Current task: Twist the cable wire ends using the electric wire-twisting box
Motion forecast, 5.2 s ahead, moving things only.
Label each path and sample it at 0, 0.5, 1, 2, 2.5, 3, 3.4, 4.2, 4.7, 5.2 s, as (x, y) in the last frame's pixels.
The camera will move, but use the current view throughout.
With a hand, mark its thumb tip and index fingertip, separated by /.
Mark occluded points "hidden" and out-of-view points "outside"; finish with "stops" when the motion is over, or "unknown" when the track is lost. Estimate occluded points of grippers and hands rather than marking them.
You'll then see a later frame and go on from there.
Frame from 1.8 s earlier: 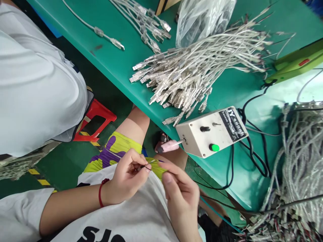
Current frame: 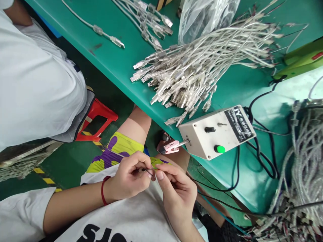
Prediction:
silver USB cable with stripped wire ends: (141, 169) (142, 168) (142, 163) (143, 158) (145, 160) (143, 162) (148, 177) (151, 175) (152, 171) (149, 167)
left hand: (152, 171)/(149, 171) (154, 168)/(149, 168) (153, 162)/(150, 162) (155, 157)/(150, 156) (156, 159)/(151, 158) (152, 160)/(147, 161) (155, 177)/(154, 178) (156, 175)/(160, 179) (156, 171)/(157, 172) (155, 170)/(155, 169)
right hand: (155, 169)/(153, 167) (154, 166)/(151, 166) (176, 149)/(165, 166) (183, 141)/(168, 140) unknown

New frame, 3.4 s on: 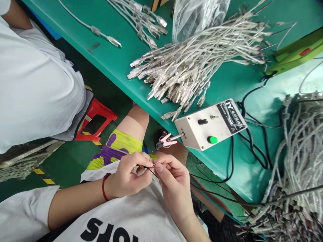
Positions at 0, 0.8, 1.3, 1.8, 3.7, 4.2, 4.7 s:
silver USB cable with stripped wire ends: (145, 167) (148, 165) (149, 161) (146, 158) (144, 151) (144, 150) (142, 154)
left hand: (152, 168)/(151, 168) (153, 165)/(157, 168) (153, 163)/(154, 163) (153, 162)/(152, 159) (153, 150)/(150, 148) (153, 150)/(149, 150) (149, 153)/(147, 152)
right hand: (155, 162)/(154, 163) (154, 152)/(153, 157) (155, 162)/(154, 159) (153, 160)/(152, 155) (176, 135)/(160, 133) unknown

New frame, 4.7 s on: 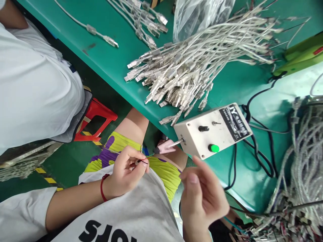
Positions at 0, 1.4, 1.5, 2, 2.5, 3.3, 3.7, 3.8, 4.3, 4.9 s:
silver USB cable with stripped wire ends: (137, 161) (137, 165) (137, 163) (139, 158) (139, 158) (147, 181) (146, 183) (145, 183) (139, 171) (137, 156)
left hand: (145, 161)/(143, 160) (147, 165)/(146, 164) (147, 163)/(146, 162) (147, 158)/(147, 156) (148, 158)/(147, 158) (153, 182)/(154, 187) (154, 187)/(153, 190) (154, 189)/(151, 192) (148, 174)/(147, 177) (147, 157)/(145, 157)

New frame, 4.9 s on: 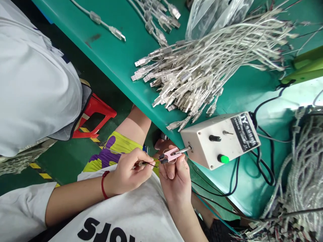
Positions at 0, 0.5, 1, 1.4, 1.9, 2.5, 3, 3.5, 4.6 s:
silver USB cable with stripped wire ends: (142, 163) (143, 163) (148, 180) (144, 174) (141, 161) (144, 163) (144, 164) (137, 177) (170, 217)
left hand: (153, 164)/(150, 164) (154, 164)/(151, 164) (160, 184)/(157, 184) (155, 176)/(154, 175) (152, 161)/(150, 161) (154, 163)/(151, 163) (155, 165)/(152, 165) (151, 177)/(149, 176) outside
right hand: (181, 152)/(168, 150) (183, 152)/(166, 151) (164, 183)/(165, 181) (185, 158)/(168, 165) (186, 153)/(168, 151) (181, 151)/(168, 148) unknown

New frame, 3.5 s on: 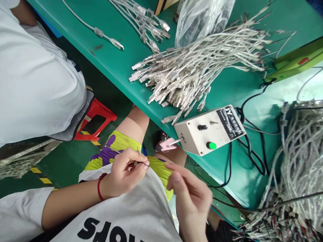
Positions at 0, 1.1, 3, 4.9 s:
silver USB cable with stripped wire ends: (135, 163) (164, 195) (205, 74) hidden
left hand: (147, 164)/(146, 163) (168, 217)/(169, 217) (155, 103)/(155, 99) (244, 51)/(238, 38)
right hand: (173, 171)/(168, 166) (169, 189)/(162, 192) outside outside

